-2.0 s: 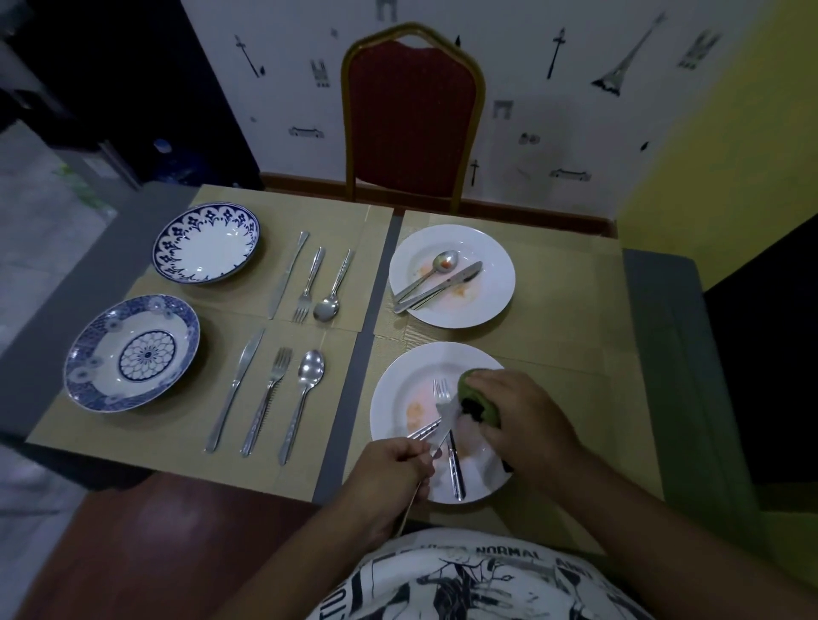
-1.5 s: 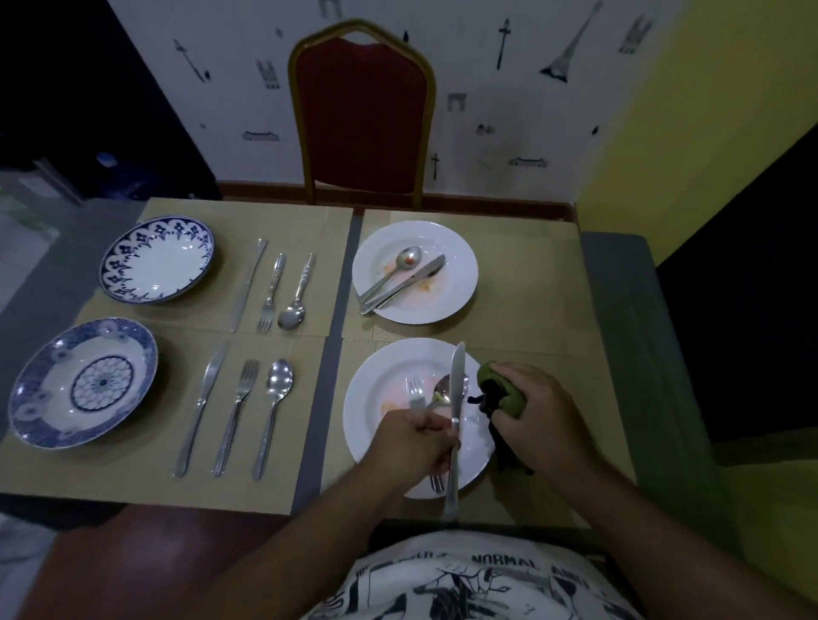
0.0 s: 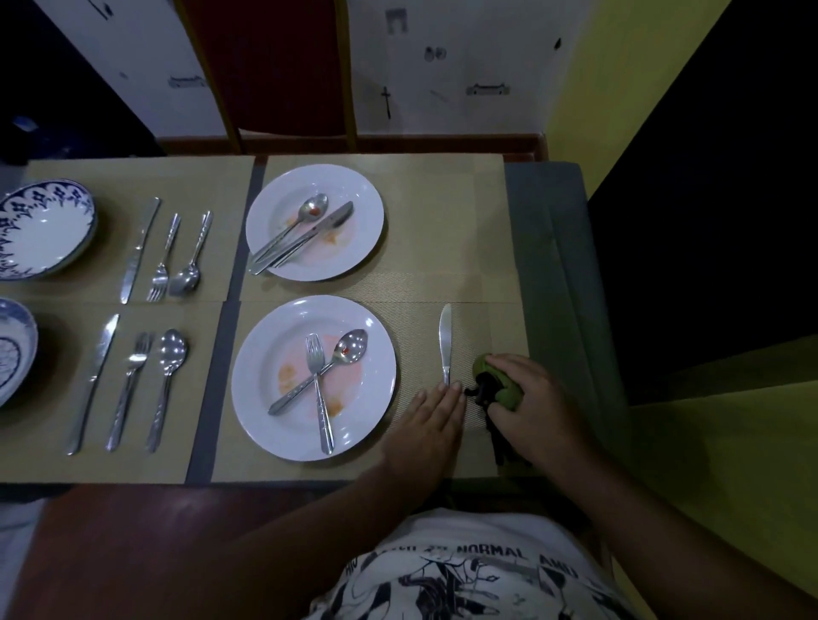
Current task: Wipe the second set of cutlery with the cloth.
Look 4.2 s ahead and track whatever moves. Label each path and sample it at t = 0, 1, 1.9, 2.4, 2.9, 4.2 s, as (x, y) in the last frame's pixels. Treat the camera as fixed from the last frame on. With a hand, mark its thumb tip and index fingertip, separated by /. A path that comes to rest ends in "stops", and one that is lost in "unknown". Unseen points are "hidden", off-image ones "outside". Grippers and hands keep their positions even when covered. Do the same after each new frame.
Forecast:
green and black cloth: (495, 390) (393, 368) (312, 368) (316, 355) (297, 382) (416, 359)
silver table knife: (446, 387) (429, 381) stops
silver fork: (320, 392) (316, 384) (288, 413) (275, 400) (273, 402) (370, 383)
left hand: (452, 439)/(455, 407) (331, 396)/(322, 396) (274, 427)/(292, 406) (268, 422)/(276, 404) (261, 410)/(277, 396) (370, 384)/(371, 380)
right hand: (493, 408)/(488, 356) (400, 386)/(378, 339) (327, 393)/(299, 357) (327, 381)/(300, 325) (310, 414)/(281, 362) (418, 382)/(407, 324)

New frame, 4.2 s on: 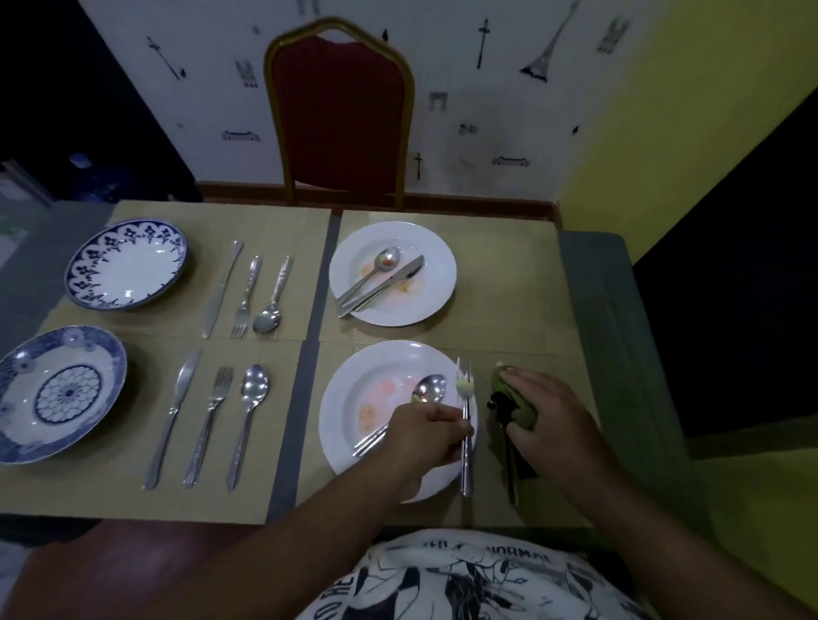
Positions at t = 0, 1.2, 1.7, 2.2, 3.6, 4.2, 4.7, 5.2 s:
green and black cloth: (511, 405) (598, 434) (583, 430) (477, 419) (403, 418) (409, 412) (440, 401) (526, 419)
silver fork: (465, 427) (539, 429) (534, 424) stops
silver spoon: (400, 415) (400, 415) (400, 415) (406, 410) (381, 437) (381, 445) (377, 426) (476, 426)
left hand: (467, 428)/(467, 423) (550, 467)/(550, 405) (535, 471)/(528, 410) (407, 422)/(396, 409) (366, 446)/(381, 435) (377, 445)/(393, 437) (360, 438)/(381, 433) (478, 420)/(483, 418)
right hand: (514, 428)/(503, 372) (598, 455)/(586, 401) (584, 454)/(572, 397) (487, 438)/(464, 401) (412, 440)/(393, 413) (426, 435)/(394, 393) (454, 418)/(427, 396) (529, 437)/(516, 381)

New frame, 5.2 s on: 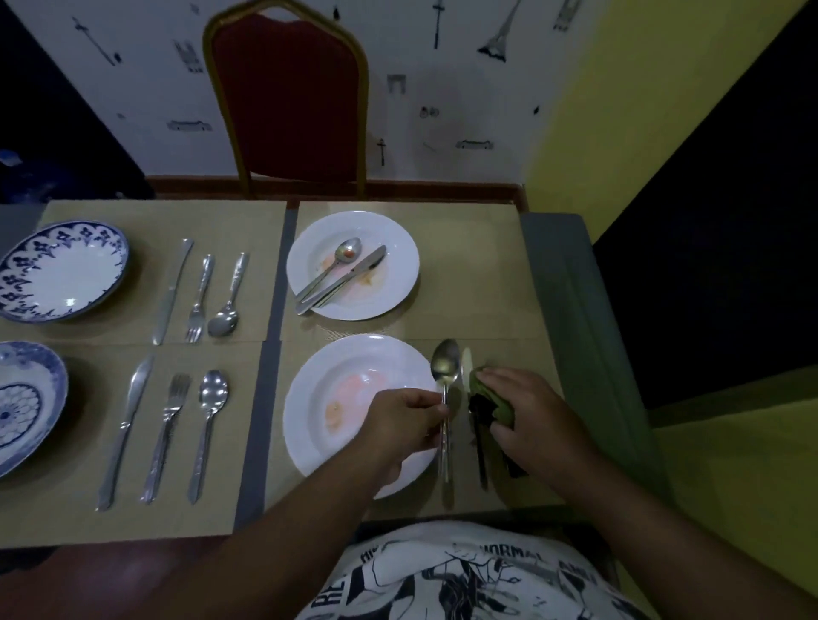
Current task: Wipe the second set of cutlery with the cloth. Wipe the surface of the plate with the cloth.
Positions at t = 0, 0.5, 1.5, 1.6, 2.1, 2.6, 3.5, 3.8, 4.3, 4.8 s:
green and black cloth: (491, 405) (586, 409) (512, 393) (471, 399) (383, 408) (344, 400) (348, 381) (333, 407) (341, 374) (371, 392)
silver spoon: (445, 415) (533, 407) (543, 401) stops
white plate: (362, 414) (362, 414) (362, 414) (362, 414) (371, 415) (376, 413) (378, 397) (374, 394) (381, 398) (353, 391)
left hand: (444, 410)/(449, 408) (537, 409)/(540, 407) (466, 396)/(480, 389) (421, 401)/(432, 394) (304, 418)/(307, 416) (291, 397)/(314, 400) (286, 392)/(312, 395) (276, 379)/(305, 384) (278, 386)/(305, 389) (258, 380)/(284, 383)
right hand: (495, 423)/(480, 368) (589, 426)/(581, 374) (515, 410)/(497, 357) (482, 415)/(455, 371) (386, 431)/(372, 375) (338, 410)/(334, 375) (344, 390)/(338, 346) (323, 450)/(321, 357) (333, 404)/(332, 349) (370, 413)/(367, 374)

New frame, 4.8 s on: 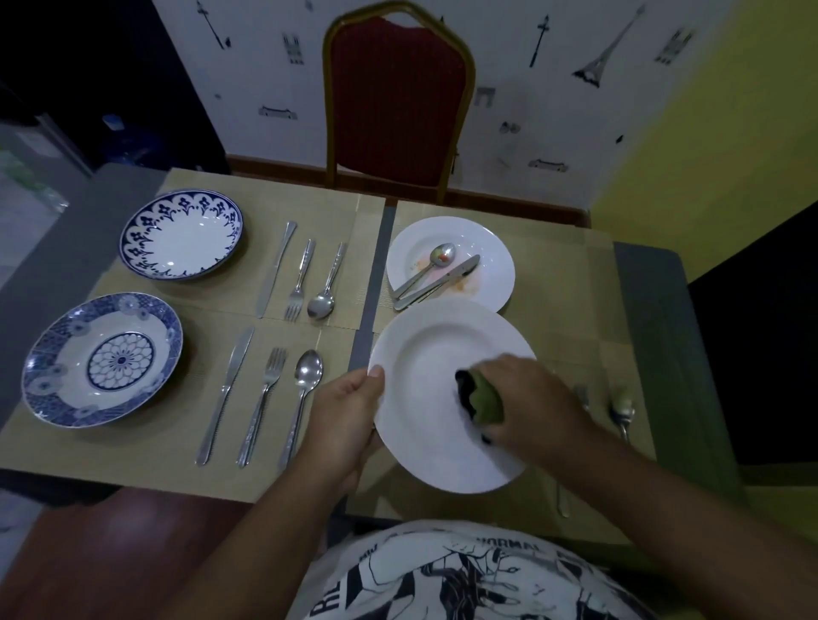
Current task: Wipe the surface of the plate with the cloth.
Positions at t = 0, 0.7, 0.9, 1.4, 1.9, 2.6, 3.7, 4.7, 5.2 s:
green and black cloth: (479, 399) (466, 372) (462, 443) (490, 425) (483, 430) (497, 378) (496, 302) (475, 336) (482, 281)
white plate: (454, 394) (457, 401) (462, 411) (451, 419) stops
silver table knife: (438, 283) (438, 283) (438, 283) (438, 283) (438, 283) (438, 283) (446, 281) (456, 334) (429, 305)
left hand: (378, 369)/(401, 375) (386, 378)/(409, 386) (388, 385)/(407, 392) (380, 404)/(396, 417) (396, 403)/(383, 387) (458, 353)/(446, 333) (443, 284)/(434, 280) (446, 337)/(463, 341) (435, 312)/(432, 306)
right hand: (476, 419)/(475, 380) (464, 399)/(461, 350) (465, 471)/(454, 425) (488, 442)/(484, 405) (492, 445)/(475, 394) (491, 384)/(482, 347) (490, 310)/(494, 273) (475, 344)/(463, 318) (477, 296)/(476, 262)

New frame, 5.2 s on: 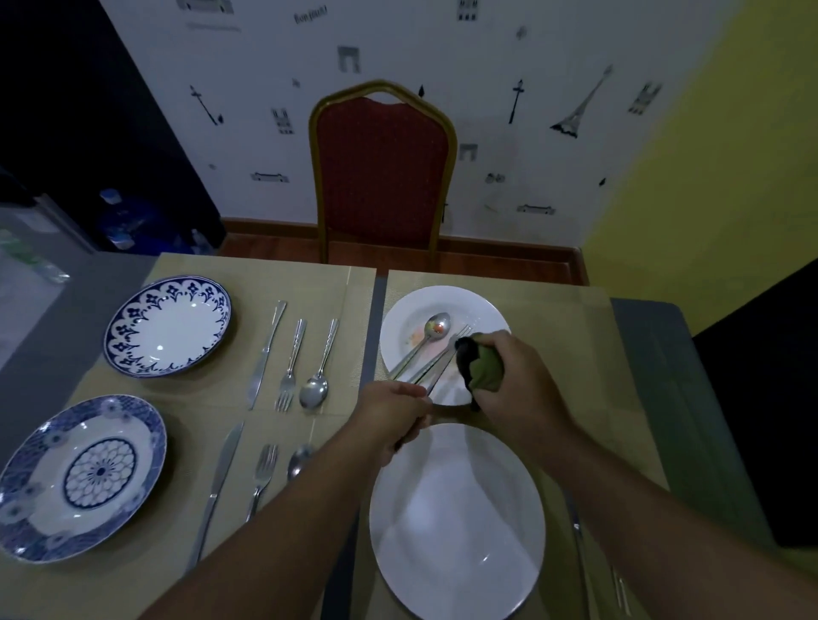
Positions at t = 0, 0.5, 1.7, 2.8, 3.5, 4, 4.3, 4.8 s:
green and black cloth: (479, 368) (447, 391) (581, 417) (626, 400) (610, 393) (548, 369) (511, 367) (501, 358)
silver table knife: (426, 394) (429, 393) (512, 421) (548, 391) (549, 375) stops
left hand: (433, 404)/(430, 396) (428, 410)/(434, 402) (536, 403)/(533, 390) (567, 390)/(561, 363) (574, 406)/(563, 366) (461, 377)/(447, 359) (431, 349)/(421, 350) (434, 356)/(435, 364)
right hand: (475, 384)/(472, 350) (453, 407)/(437, 370) (570, 417)/(583, 389) (613, 401)/(625, 370) (598, 397)/(605, 369) (542, 375)/(544, 343) (505, 376)/(506, 340) (494, 365)/(497, 328)

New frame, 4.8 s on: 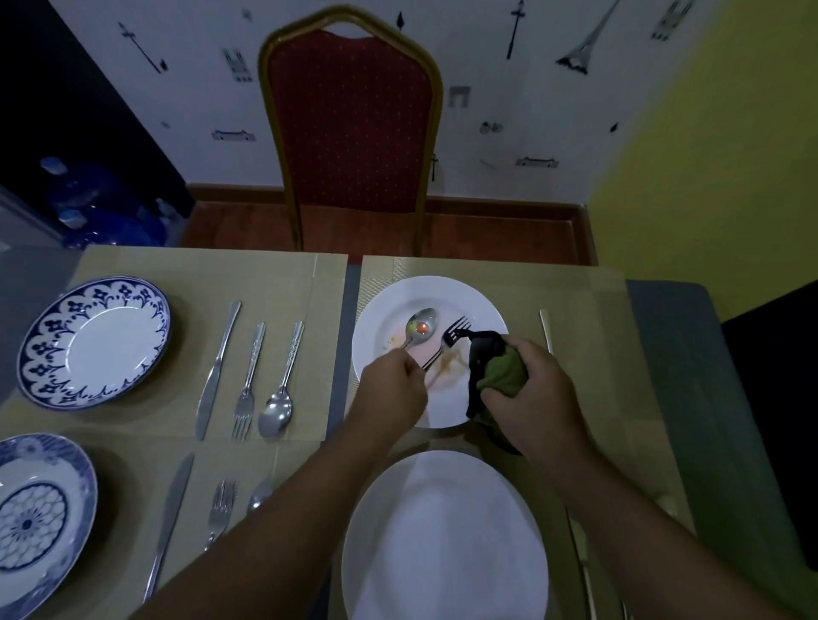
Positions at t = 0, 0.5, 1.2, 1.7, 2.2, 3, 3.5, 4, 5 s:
green and black cloth: (496, 377) (448, 366) (420, 385) (442, 362) (490, 386) (646, 440) (690, 454) (691, 448) (687, 412)
silver fork: (431, 362) (413, 392) (407, 419) (395, 415) (419, 415) (573, 412) (616, 434) (606, 424) (596, 392)
left hand: (416, 369)/(418, 377) (398, 406)/(418, 398) (405, 413)/(422, 405) (387, 426)/(407, 413) (423, 421)/(427, 421) (582, 429)/(576, 410) (653, 439)/(620, 416) (618, 414)/(614, 411) (613, 438)/(607, 378)
right hand: (487, 387)/(491, 339) (454, 384)/(440, 350) (426, 407)/(406, 350) (450, 380)/(441, 347) (486, 385)/(487, 352) (638, 442)/(646, 419) (674, 450)/(685, 416) (680, 443)/(690, 410) (675, 410)/(691, 377)

